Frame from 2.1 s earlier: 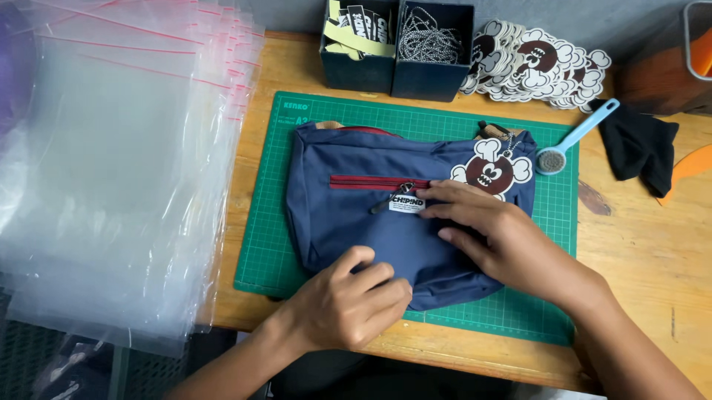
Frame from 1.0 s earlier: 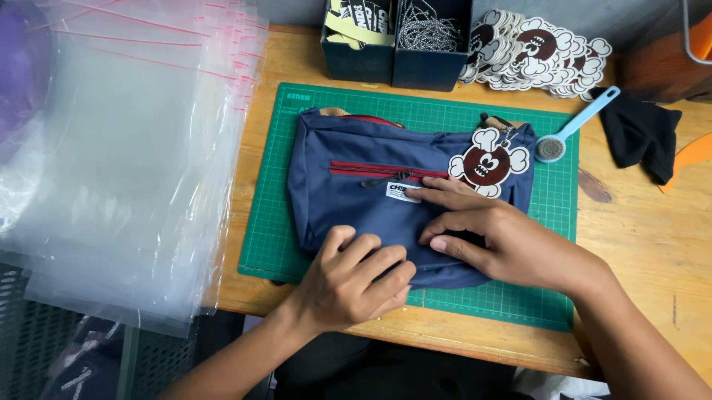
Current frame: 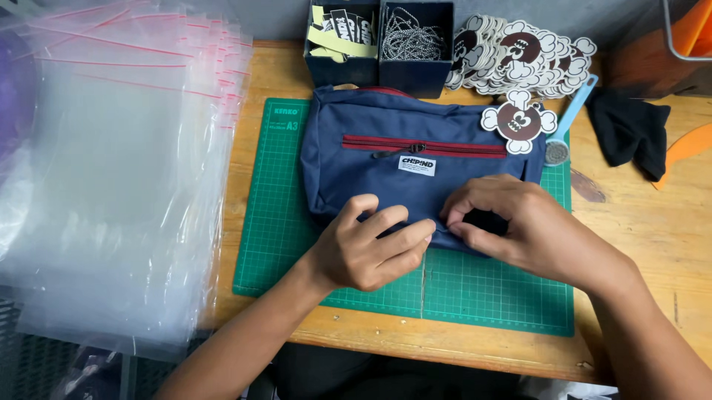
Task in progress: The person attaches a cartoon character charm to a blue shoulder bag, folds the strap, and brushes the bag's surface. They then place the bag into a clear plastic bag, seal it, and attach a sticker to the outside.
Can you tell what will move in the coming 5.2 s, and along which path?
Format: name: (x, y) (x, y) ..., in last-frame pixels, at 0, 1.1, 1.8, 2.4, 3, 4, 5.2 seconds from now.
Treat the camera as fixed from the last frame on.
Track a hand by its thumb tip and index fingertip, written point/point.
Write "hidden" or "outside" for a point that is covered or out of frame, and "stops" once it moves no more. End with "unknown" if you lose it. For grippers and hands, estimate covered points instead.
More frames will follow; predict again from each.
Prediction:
navy blue shoulder bag with red zippers: (421, 170) (423, 172) (423, 171) (421, 172) (420, 173) (412, 177) (413, 219)
left hand: (427, 237)/(413, 247) (422, 233)/(415, 243) (422, 237)/(417, 247) (425, 239)/(415, 251) (425, 246)/(404, 257) (407, 253)/(405, 191) (383, 168)/(381, 145)
right hand: (453, 229)/(454, 230) (480, 185)/(486, 199) (462, 189)/(452, 206) (473, 185)/(443, 169) (453, 209)/(435, 190) (402, 287)/(393, 178) (416, 188)/(417, 157)

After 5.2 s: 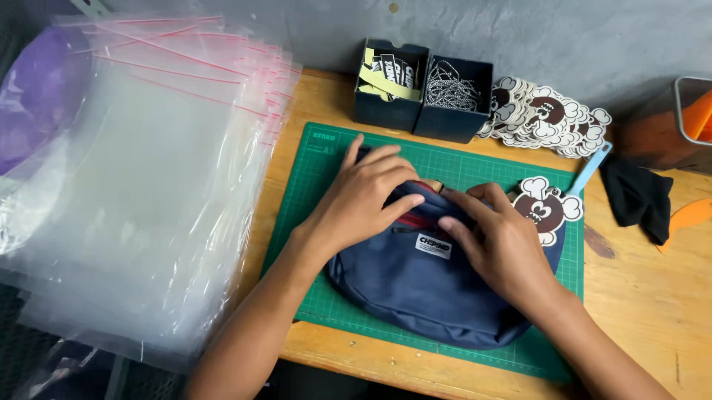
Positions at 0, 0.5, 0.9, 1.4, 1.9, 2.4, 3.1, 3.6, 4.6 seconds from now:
light blue brush: (585, 176) (585, 176) (585, 176) (580, 189) (615, 151) (523, 184) (508, 190) (487, 223) (474, 222)
left hand: (417, 201)/(417, 179) (427, 211)/(415, 198) (427, 212)/(414, 198) (425, 211)/(412, 200) (426, 213)/(414, 202) (425, 215)/(416, 203) (433, 214)/(425, 214) (437, 215)/(427, 228) (428, 207)/(423, 212)
right hand: (445, 223)/(447, 195) (449, 209)/(458, 204) (517, 191)/(520, 175) (582, 203)/(569, 185) (636, 165)/(625, 161) (550, 190)/(530, 183) (525, 193)/(510, 183) (506, 225)/(489, 214) (494, 231)/(477, 212)

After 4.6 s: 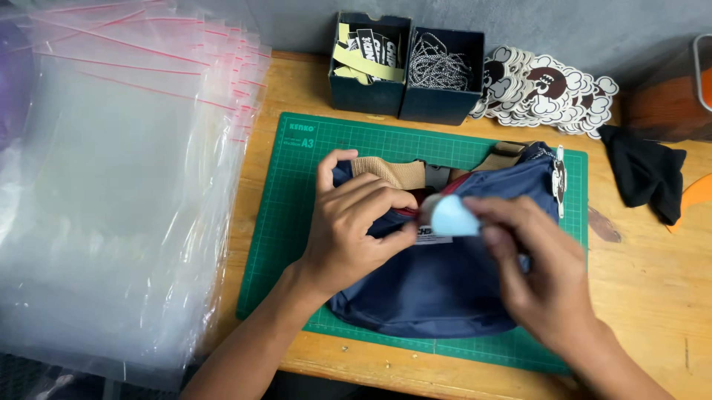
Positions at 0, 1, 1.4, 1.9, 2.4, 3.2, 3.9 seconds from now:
navy blue shoulder bag with red zippers: (443, 251) (441, 251) (441, 243) (443, 237) (445, 238) (443, 241) (447, 247)
light blue brush: (467, 220) (471, 208) (526, 177) (517, 179) (517, 180) (505, 182) (458, 215)
left hand: (416, 205)/(410, 213) (383, 222)/(387, 190) (361, 181)/(354, 176) (411, 215)/(413, 216) (387, 178)/(388, 182) (371, 174)/(370, 154) (387, 222)/(393, 175)
right hand: (490, 229)/(470, 208) (460, 219)/(456, 208) (516, 185)/(515, 183) (508, 187)/(503, 188) (506, 187)/(502, 189) (498, 191)/(496, 182) (461, 228)/(459, 201)

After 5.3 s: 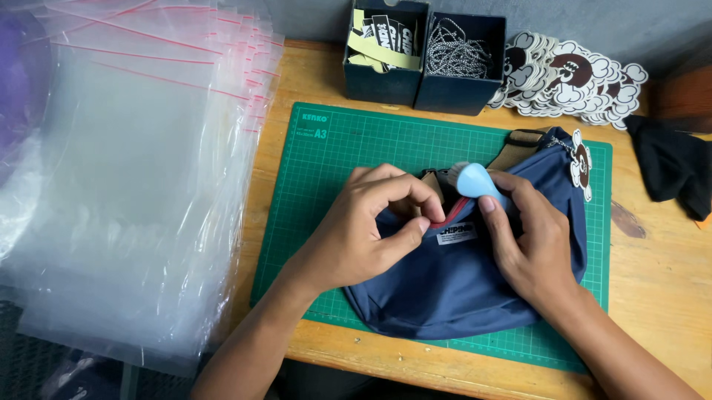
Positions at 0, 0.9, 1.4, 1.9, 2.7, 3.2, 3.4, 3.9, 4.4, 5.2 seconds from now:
navy blue shoulder bag with red zippers: (463, 247) (465, 246) (475, 242) (479, 240) (492, 245) (499, 253) (499, 250) (483, 245) (483, 247) (478, 236)
light blue brush: (485, 189) (465, 222) (458, 228) (497, 187) (589, 153) (545, 195) (570, 197) (570, 224) (569, 223) (655, 157)
left hand: (428, 223)/(434, 223) (425, 208)/(398, 195) (427, 208)/(400, 197) (421, 204)/(389, 188) (427, 227)/(408, 218) (446, 278)/(457, 277) (439, 275)/(453, 268) (475, 251)/(483, 214) (468, 244)/(483, 229) (437, 205)/(421, 178)
right hand: (489, 200)/(487, 178) (466, 231)/(467, 212) (456, 245)/(469, 223) (495, 197)/(497, 183) (567, 157)/(578, 143) (555, 207)/(531, 159) (552, 173)/(561, 168) (557, 191)/(569, 188) (550, 180)/(568, 173) (653, 169)/(653, 156)

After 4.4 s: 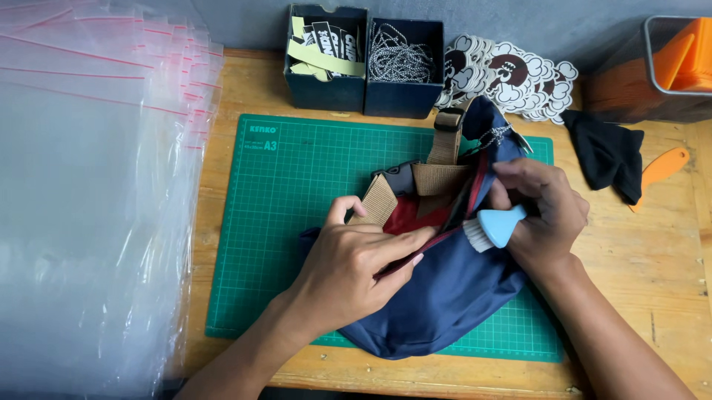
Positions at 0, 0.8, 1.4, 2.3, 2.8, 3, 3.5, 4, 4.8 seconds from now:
navy blue shoulder bag with red zippers: (436, 250) (428, 241) (430, 239) (410, 290) (407, 293) (408, 290) (404, 275) (399, 279) (409, 271)
light blue brush: (503, 226) (579, 153) (580, 226) stops
clear plastic zip bag: (89, 200) (89, 200) (89, 200) (89, 200) (89, 200) (89, 200) (89, 200) (89, 200) (67, 214)
left hand: (419, 250)/(431, 234) (386, 213)/(368, 187) (373, 199)/(367, 191) (382, 221)/(349, 234) (348, 220)/(316, 224) (355, 210)/(336, 221) (364, 193)/(349, 173) (419, 349)/(424, 215) (118, 221)/(69, 201)
right hand: (495, 178)/(510, 171) (585, 162)/(584, 149) (527, 160)/(540, 122) (506, 171)/(510, 186) (450, 210)/(476, 219) (460, 203)/(484, 210) (448, 212)/(468, 202) (437, 211)/(444, 195) (162, 201)/(156, 192)

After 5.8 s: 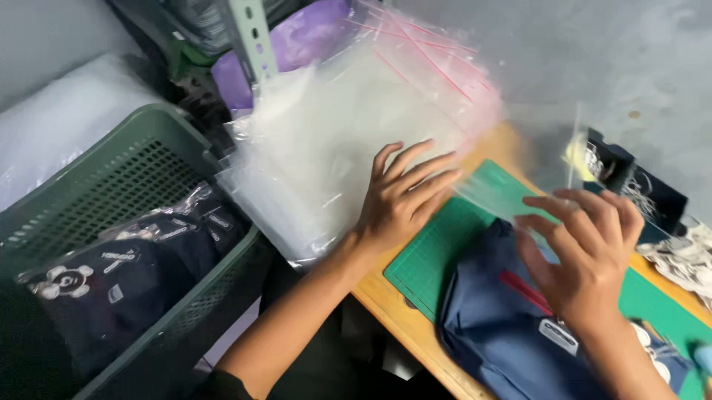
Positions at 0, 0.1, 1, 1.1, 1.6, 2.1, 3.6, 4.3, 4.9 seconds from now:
navy blue shoulder bag with red zippers: (551, 339) (551, 339) (551, 339) (551, 339) (551, 339) (551, 339) (613, 392) (605, 354) (589, 358)
clear plastic zip bag: (501, 161) (566, 205) (554, 248) (550, 250) (555, 244) (564, 245) (568, 214) (572, 211) (544, 211)
left hand: (445, 181)/(458, 175) (481, 208)/(493, 206) (594, 317)/(609, 291) (625, 325)/(616, 294) (621, 300)/(623, 303) (647, 301)/(629, 297) (552, 245)/(640, 230) (558, 274)/(644, 282) (503, 278)/(567, 270)
right hand: (521, 216)/(526, 225) (559, 261)/(558, 266) (649, 314)/(659, 286) (658, 312)/(657, 288) (647, 303)/(623, 308) (642, 306)/(632, 316) (646, 329)/(640, 341) (631, 270)/(624, 259) (599, 270)/(598, 264)

